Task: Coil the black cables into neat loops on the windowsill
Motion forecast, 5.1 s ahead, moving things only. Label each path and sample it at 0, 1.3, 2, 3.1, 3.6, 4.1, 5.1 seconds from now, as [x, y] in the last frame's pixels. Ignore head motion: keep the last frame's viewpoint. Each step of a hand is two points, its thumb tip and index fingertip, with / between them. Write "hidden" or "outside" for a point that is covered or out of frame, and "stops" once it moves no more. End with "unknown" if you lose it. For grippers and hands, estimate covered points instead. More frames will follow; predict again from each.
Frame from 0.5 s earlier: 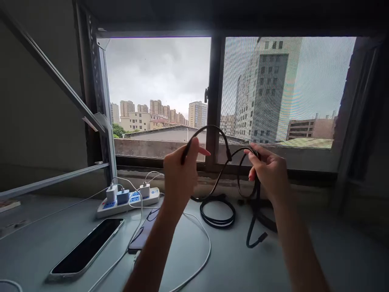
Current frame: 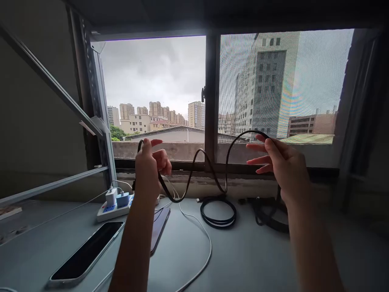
black HDMI cable: [207, 162] [224, 193] [215, 174] [233, 164] [230, 156] [216, 167] [224, 175]
left hand: [148, 134]/[163, 141] [205, 152]/[206, 167] [197, 151]/[187, 170] [242, 182]/[252, 215] [213, 151]/[216, 161] [201, 154]/[203, 155] [217, 148]/[207, 174]
right hand: [265, 138]/[255, 137] [227, 165]/[226, 150] [219, 170]/[225, 143] [247, 147]/[255, 131] [258, 137]/[260, 139] [224, 150]/[232, 137] [228, 153]/[227, 148]

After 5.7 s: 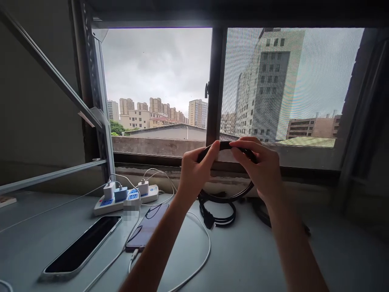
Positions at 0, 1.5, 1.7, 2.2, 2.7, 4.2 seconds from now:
black HDMI cable: [225, 172] [216, 162] [219, 163] [217, 162] [209, 157] [221, 181]
left hand: [222, 142]/[207, 167] [198, 139]/[192, 166] [201, 144]/[199, 168] [191, 138]/[193, 163] [182, 133]/[181, 159] [218, 158]/[212, 165]
right hand: [231, 150]/[229, 147] [226, 154]/[231, 162] [229, 152]/[235, 162] [228, 153]/[232, 161] [225, 152]/[222, 160] [223, 156]/[219, 150]

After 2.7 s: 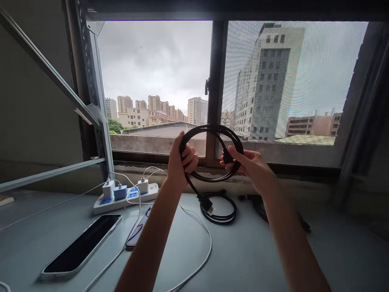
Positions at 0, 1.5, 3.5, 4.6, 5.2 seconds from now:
black HDMI cable: [211, 154] [222, 179] [228, 200] stops
long black cable: [275, 212] [275, 212] hidden [281, 207] [282, 214]
left hand: [182, 130]/[181, 157] [220, 156]/[213, 163] [212, 166]/[209, 168] [215, 163]/[212, 165] [214, 159]/[210, 162]
right hand: [227, 149]/[224, 158] [224, 153]/[220, 147] unknown

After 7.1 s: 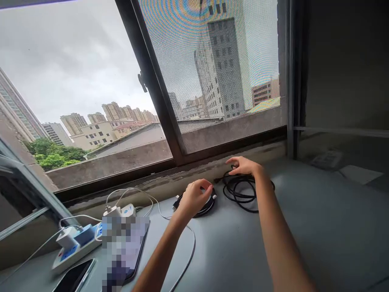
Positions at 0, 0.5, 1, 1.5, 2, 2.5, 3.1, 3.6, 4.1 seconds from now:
long black cable: [244, 188] [245, 181] [237, 198] [233, 189] [223, 205] [232, 215] [227, 220] [213, 215] [195, 232]
left hand: [213, 186]/[213, 191] [224, 199]/[224, 181] [243, 208]/[238, 216] [200, 169]/[189, 186] [178, 166]/[169, 181] [214, 215]/[221, 194] [224, 234]/[212, 230] [175, 171]/[158, 192] [164, 174]/[152, 199]
right hand: [229, 174]/[227, 165] [239, 140]/[235, 139] [217, 173]/[212, 161] [243, 141]/[240, 137] [233, 161]/[233, 158] [218, 147]/[214, 144] [213, 144]/[210, 142] [234, 143]/[230, 136] [197, 170]/[195, 165]

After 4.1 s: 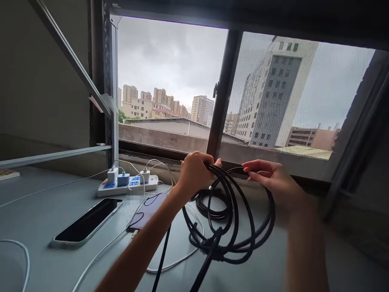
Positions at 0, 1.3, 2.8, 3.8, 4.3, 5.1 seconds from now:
long black cable: [230, 217] [258, 174] [252, 187] [235, 179] [233, 172] [219, 188]
left hand: [221, 161]/[206, 174] [252, 214]/[243, 191] [265, 173]/[264, 173] [199, 135]/[197, 152] [195, 134]/[188, 152] [205, 137]/[196, 157]
right hand: [248, 171]/[243, 167] [280, 153]/[286, 171] [266, 145]/[269, 157] [282, 145]/[271, 153] [340, 149]/[324, 155] [245, 182]/[241, 165]

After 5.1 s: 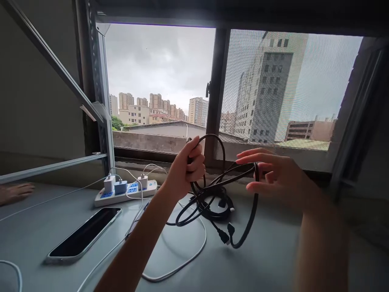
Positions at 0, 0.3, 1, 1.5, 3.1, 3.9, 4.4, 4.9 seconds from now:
long black cable: [214, 188] [214, 188] [230, 182] [224, 195] [220, 222] [226, 229] [223, 233] [225, 229]
left hand: [197, 137]/[189, 158] [191, 136]/[183, 155] [183, 137]/[192, 141] [201, 141]/[213, 150] [216, 150]/[211, 168] [213, 141]/[214, 160] [216, 139]/[230, 148] [219, 143]/[227, 161]
right hand: [240, 181]/[236, 163] [236, 174]/[237, 175] [307, 135]/[294, 149] [270, 177]/[269, 172] [245, 164]/[248, 172] unknown

